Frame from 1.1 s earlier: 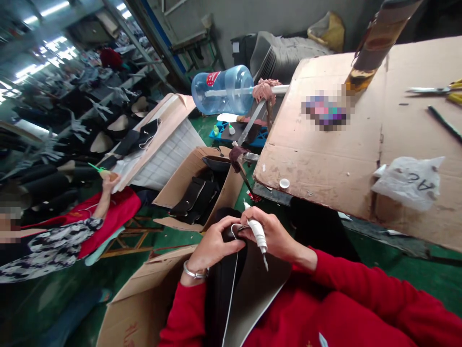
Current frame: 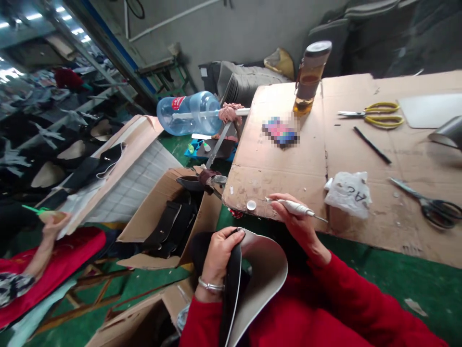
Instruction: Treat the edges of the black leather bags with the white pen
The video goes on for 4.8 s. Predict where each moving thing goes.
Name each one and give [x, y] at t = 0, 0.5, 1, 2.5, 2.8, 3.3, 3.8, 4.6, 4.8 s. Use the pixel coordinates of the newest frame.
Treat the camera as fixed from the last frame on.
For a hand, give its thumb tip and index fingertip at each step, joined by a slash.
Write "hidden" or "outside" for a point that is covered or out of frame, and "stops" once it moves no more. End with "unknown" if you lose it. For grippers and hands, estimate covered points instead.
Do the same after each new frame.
white edge pen: [293, 207] [279, 203] [276, 212] [283, 200] [288, 198] [278, 205] [279, 202] stops
black leather bag with beige lining: [251, 281] [251, 265] [249, 266] [258, 272] [262, 275] [252, 269] [250, 267] [254, 270] [255, 271]
left hand: [247, 233]/[246, 237] [251, 227]/[250, 224] [250, 226]/[248, 224] [261, 229]/[262, 230] [261, 230]/[260, 234] [251, 223]/[250, 220] [249, 222]/[247, 218] [254, 223]/[251, 217] [255, 223]/[251, 217]
right hand: [272, 204]/[269, 201] [260, 204]/[264, 205] [257, 210]/[261, 211] [266, 207]/[268, 214] [270, 204]/[272, 210] [260, 206]/[263, 207] [262, 204]/[265, 206] [265, 211]/[266, 213] [265, 211]/[265, 212]

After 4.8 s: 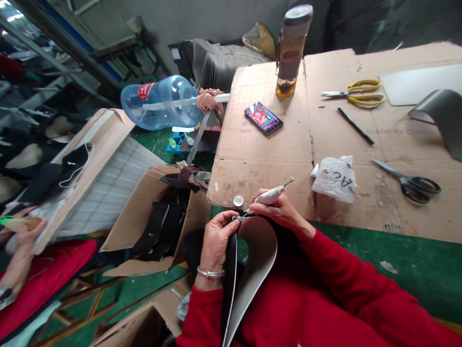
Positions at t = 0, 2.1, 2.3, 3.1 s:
white edge pen: [269, 197] [278, 219] [245, 255] [200, 322]
black leather bag with beige lining: [245, 272] [144, 322] [157, 317] [147, 336]
left hand: [243, 221]/[238, 215] outside outside outside
right hand: [251, 208]/[252, 209] [253, 214]/[254, 206] [222, 252]/[219, 245] [197, 309]/[190, 323]

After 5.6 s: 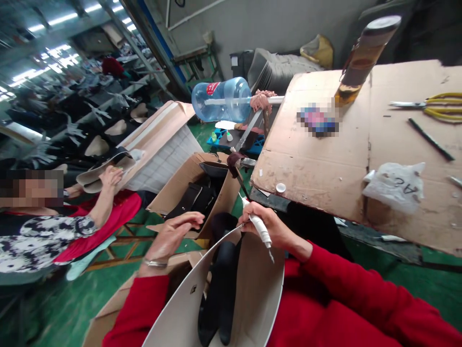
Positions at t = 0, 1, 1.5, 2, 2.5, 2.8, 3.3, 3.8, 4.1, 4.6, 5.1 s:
white edge pen: [259, 228] [257, 226] [314, 200] [314, 185] [310, 185] [320, 182] [318, 183] [317, 183] [315, 186] [314, 183] [320, 183]
black leather bag with beige lining: [227, 294] [257, 269] [269, 254] [286, 246] [284, 241] [285, 242] [287, 244] [294, 245] [284, 240] stops
left hand: [205, 220]/[207, 217] [248, 226]/[251, 219] [256, 210]/[257, 212] [286, 203]/[282, 207] [284, 200]/[281, 201] [287, 201]/[283, 202] [291, 204]/[289, 205] [294, 209]/[291, 213] [281, 202]/[279, 201] [280, 201]/[275, 199] [283, 201]/[278, 197]
right hand: [241, 229]/[247, 223] [245, 220]/[249, 220] [289, 191]/[285, 180] [294, 184]/[296, 186] [292, 184]/[292, 186] [300, 182]/[299, 188] [301, 185]/[302, 195] [303, 184]/[306, 197] [296, 185]/[295, 186] [297, 182]/[296, 186] [301, 188]/[299, 193]

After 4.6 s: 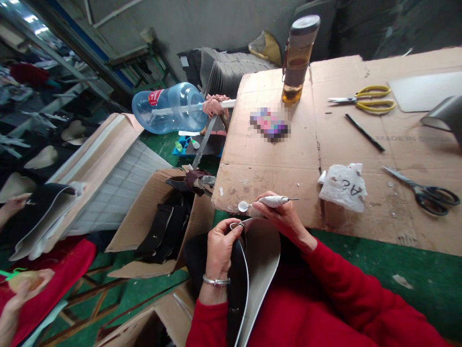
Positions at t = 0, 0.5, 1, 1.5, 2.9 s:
white edge pen: [274, 201] [278, 203] [274, 202] [282, 199] [290, 204]
black leather bag with beige lining: [251, 276] [253, 277] [255, 279] [253, 278] [225, 298]
left hand: [244, 227]/[240, 223] [246, 227]/[242, 221] [249, 228]/[245, 220] [246, 227]/[240, 222] [206, 239]/[200, 231]
right hand: [256, 205]/[258, 207] [259, 214]/[260, 217] [257, 213]/[260, 217] [261, 204]/[262, 207] [268, 201]/[268, 194]

